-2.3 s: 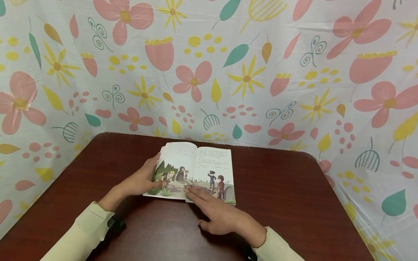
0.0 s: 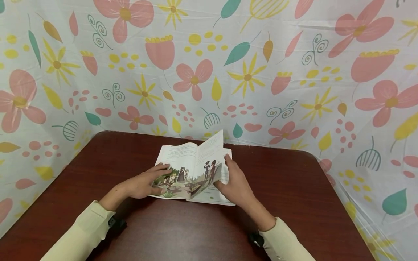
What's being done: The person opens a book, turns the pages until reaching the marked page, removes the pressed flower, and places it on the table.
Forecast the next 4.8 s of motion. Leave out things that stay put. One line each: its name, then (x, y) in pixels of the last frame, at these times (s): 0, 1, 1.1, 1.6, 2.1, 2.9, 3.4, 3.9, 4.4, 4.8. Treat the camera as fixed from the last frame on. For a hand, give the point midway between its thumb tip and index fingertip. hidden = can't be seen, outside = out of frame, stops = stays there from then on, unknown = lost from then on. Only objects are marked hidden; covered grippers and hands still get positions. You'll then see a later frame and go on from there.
right hand: (226, 166) (201, 193) (200, 195) (198, 208) (211, 199) (219, 196) (224, 191) (230, 171) (217, 172) (206, 183)

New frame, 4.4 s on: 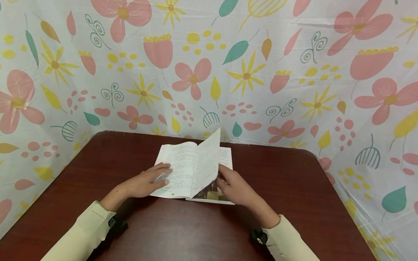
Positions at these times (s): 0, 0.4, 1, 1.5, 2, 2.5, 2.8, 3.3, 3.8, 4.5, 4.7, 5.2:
left hand: (177, 176) (174, 166) (166, 154) (176, 177) stops
right hand: (216, 171) (205, 182) (200, 199) (203, 197) (213, 193) (218, 194) (219, 191) (220, 180) (221, 165) (200, 191) (197, 199) unknown

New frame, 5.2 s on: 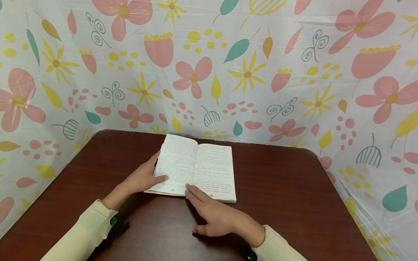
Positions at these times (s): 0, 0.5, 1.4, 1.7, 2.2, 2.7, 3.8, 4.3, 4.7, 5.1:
left hand: (171, 163) (177, 174) (177, 178) (177, 178) (177, 178) (177, 178) (177, 169) (170, 161) (173, 166) (170, 165)

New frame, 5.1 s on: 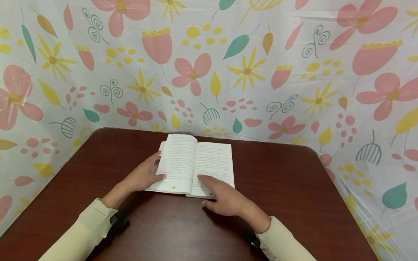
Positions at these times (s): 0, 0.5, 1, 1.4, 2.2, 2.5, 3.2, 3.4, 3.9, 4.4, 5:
left hand: (169, 163) (174, 170) stops
right hand: (207, 189) (215, 190) (217, 191) (221, 191) (227, 169) (221, 166) (201, 189) (199, 195) (196, 204) (199, 201) (211, 190)

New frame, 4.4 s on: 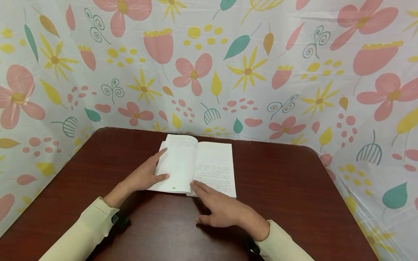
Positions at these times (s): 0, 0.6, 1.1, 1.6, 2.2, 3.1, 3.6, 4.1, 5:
left hand: (174, 162) (177, 171) unknown
right hand: (200, 200) (212, 189) (219, 188) (221, 190) (224, 190) (229, 167) (217, 172) (208, 183) (200, 195)

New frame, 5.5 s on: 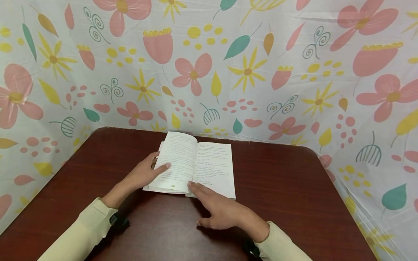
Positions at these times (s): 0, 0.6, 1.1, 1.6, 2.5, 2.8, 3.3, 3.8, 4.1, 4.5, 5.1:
left hand: (170, 156) (178, 169) (179, 175) stops
right hand: (199, 201) (211, 191) (216, 192) (220, 191) (225, 164) (222, 165) (203, 180) (197, 194) (197, 197) (198, 199) (209, 194)

